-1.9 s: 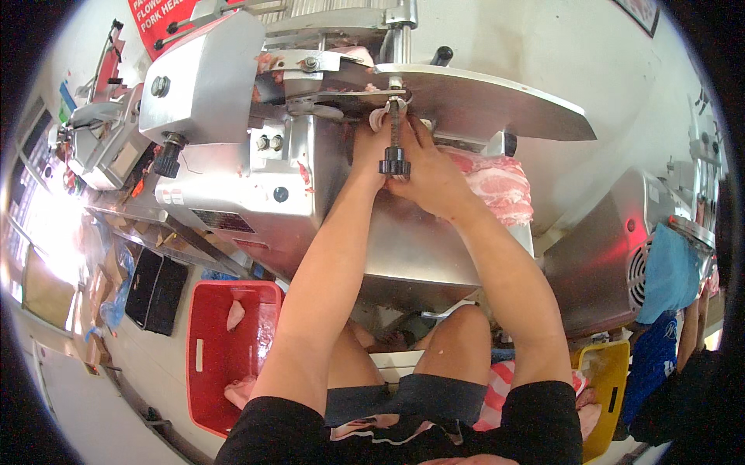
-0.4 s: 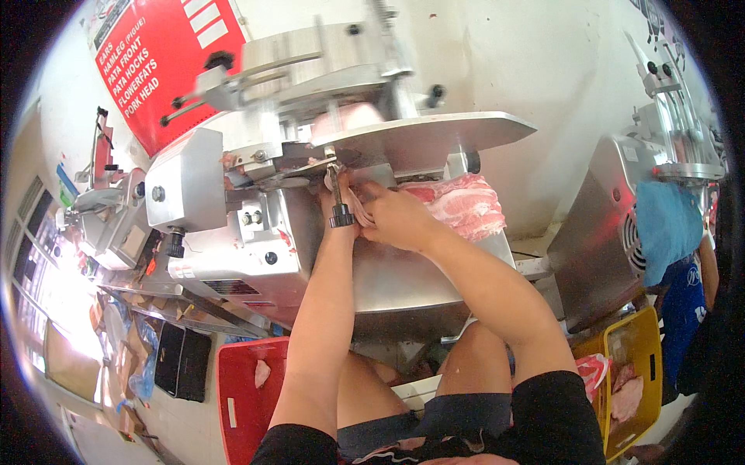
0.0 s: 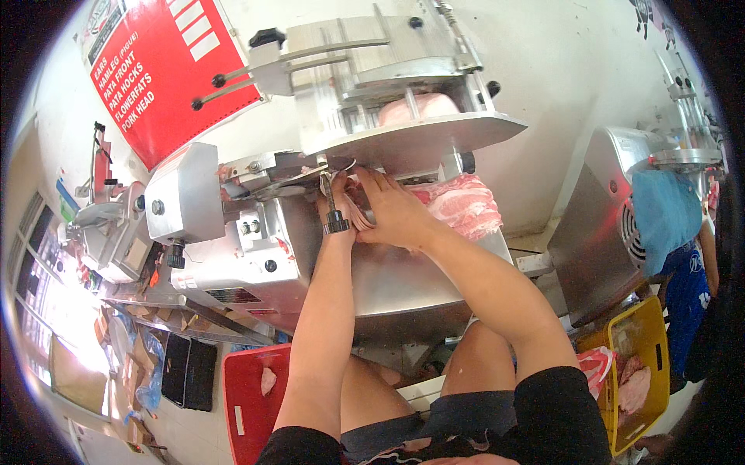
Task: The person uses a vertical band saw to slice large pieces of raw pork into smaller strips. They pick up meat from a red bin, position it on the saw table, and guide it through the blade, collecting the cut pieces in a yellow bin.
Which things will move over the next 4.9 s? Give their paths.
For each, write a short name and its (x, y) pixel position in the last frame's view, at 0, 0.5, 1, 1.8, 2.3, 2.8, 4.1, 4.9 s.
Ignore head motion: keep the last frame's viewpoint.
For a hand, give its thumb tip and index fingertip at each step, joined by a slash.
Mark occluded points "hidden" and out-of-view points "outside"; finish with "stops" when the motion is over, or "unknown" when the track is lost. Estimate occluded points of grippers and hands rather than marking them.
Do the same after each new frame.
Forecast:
right hand: (362, 231)/(362, 173) (362, 235)/(358, 176) (366, 240)/(362, 201) (361, 238)/(360, 180) (361, 237)/(361, 180) (357, 238)/(361, 167) (362, 238)/(362, 168) (362, 235)/(364, 175)

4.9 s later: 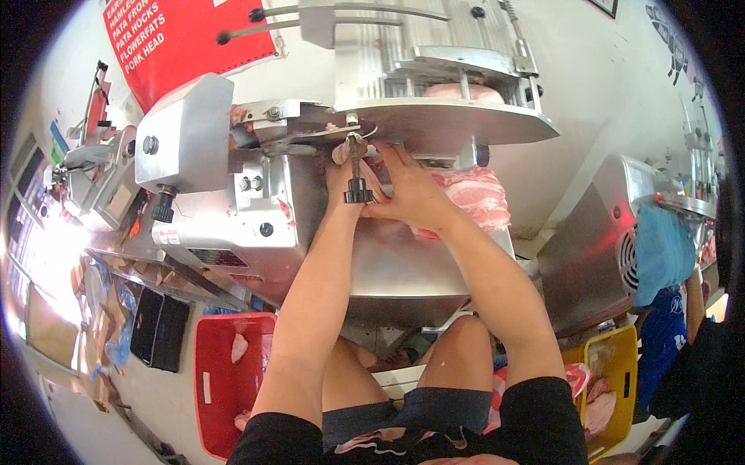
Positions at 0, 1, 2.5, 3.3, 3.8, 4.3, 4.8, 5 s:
bunch of thin pork slices: hidden hidden (362, 167) (374, 185) (365, 180) (369, 168) (345, 167) (348, 161)
left hand: (361, 142)/(358, 142) (346, 141)/(359, 143) (349, 140)/(358, 143) (370, 140)/(370, 142) (346, 135)/(354, 136) (356, 141)/(363, 142) (325, 143)/(339, 142) (335, 140)/(350, 144)
right hand: (367, 210)/(380, 147) (433, 171)/(446, 143) (442, 172)/(442, 160) (417, 223)/(425, 177) (410, 213)/(427, 171) (404, 202)/(421, 167) (369, 184)/(373, 174) (371, 184)/(373, 173)

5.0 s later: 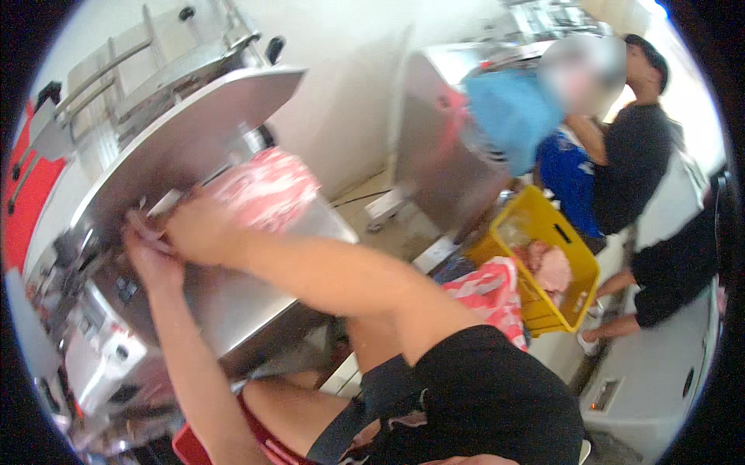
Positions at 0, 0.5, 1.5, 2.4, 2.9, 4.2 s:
left hand: (131, 220)/(144, 214) (129, 225)/(148, 204) (140, 212)/(142, 206) (141, 211)/(150, 205) (136, 220)/(141, 206) (149, 210)/(155, 204)
right hand: (177, 240)/(176, 227) (171, 238)/(158, 211) (176, 245)/(154, 198) (246, 156)/(253, 136) (234, 181)/(238, 159) (232, 144)/(246, 136)

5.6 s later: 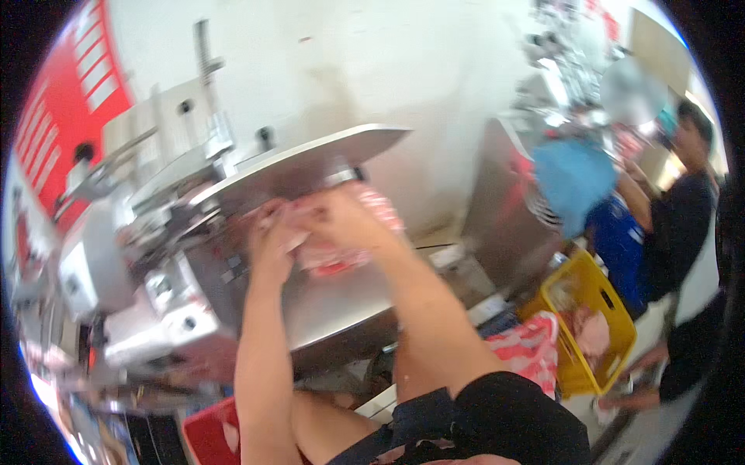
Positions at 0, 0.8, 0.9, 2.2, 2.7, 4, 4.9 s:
thin pork slices: hidden (239, 212) (239, 214) (238, 217) (273, 207) hidden hidden
black slicer adjustment knob: (353, 176) (361, 168) (361, 169) (357, 166) (374, 164) (382, 164) (364, 170)
left hand: (287, 204)/(288, 202) (234, 205)/(245, 198) (233, 206)/(245, 199) (235, 207)/(244, 197) (279, 202)/(274, 199) (282, 201)/(278, 197) (255, 197)/(275, 198)
right hand: (310, 213)/(318, 205) (333, 184)/(342, 167) (331, 184)/(341, 168) (332, 179)/(346, 165) (330, 186)/(337, 185) (364, 172)/(376, 161) (286, 233)/(283, 216)

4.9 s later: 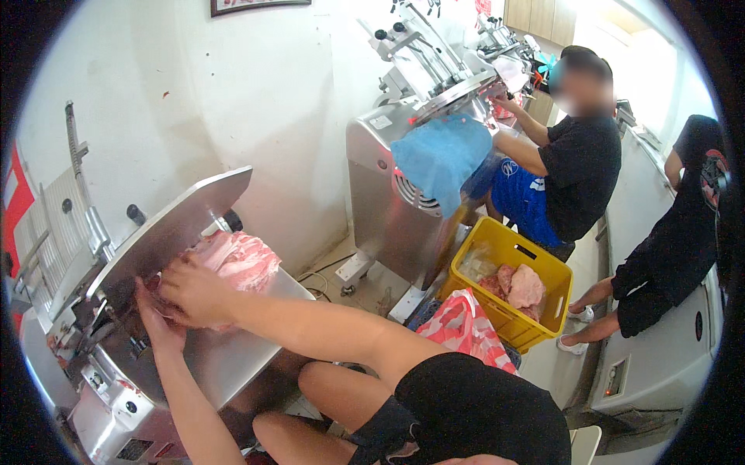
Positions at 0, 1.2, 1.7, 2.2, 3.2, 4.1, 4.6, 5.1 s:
bunch of thin pork slices: (160, 298) (153, 299) (147, 313) (148, 308) (157, 291) (150, 312) (148, 308) (142, 300)
left hand: (141, 281)/(159, 276) (132, 288)/(149, 276) (126, 296)/(137, 291) (127, 289)/(142, 280) (141, 283)/(134, 274) (130, 293)/(141, 287) (128, 291)/(139, 284) (133, 291)/(151, 279)
right hand: (176, 308)/(168, 292) (167, 326)/(150, 305) (172, 332)/(166, 322) (168, 329)/(144, 284) (178, 316)/(151, 276) (175, 330)/(164, 316) (165, 322)/(150, 288) (154, 317)/(144, 286)

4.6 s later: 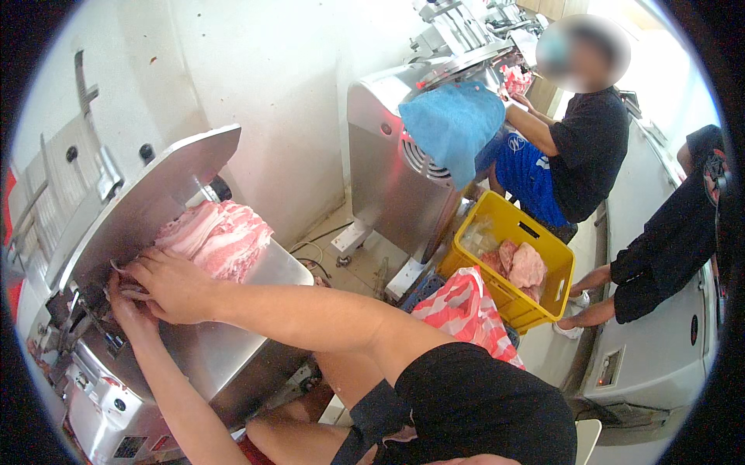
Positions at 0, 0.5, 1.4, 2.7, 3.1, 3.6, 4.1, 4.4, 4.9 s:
thin pork slice: hidden hidden (135, 271) (136, 273) (186, 246) hidden hidden hidden hidden
thin pork slice: hidden hidden hidden hidden hidden hidden (143, 266) (166, 257) hidden
left hand: (113, 272)/(124, 264) (117, 272)/(135, 258) (123, 267)/(126, 258) (124, 271)/(126, 263) (196, 249)/(186, 246) (114, 274)/(118, 269) (137, 266)/(138, 257) (174, 253)/(170, 255) (110, 277)/(113, 268)
right hand: (150, 306)/(132, 269) (137, 301)/(125, 267) (206, 280)/(178, 259) (218, 240)/(203, 219) (214, 234)/(207, 210) (216, 228)/(213, 208) (204, 243)/(200, 213) (206, 240)/(202, 212) (216, 233)/(212, 206)

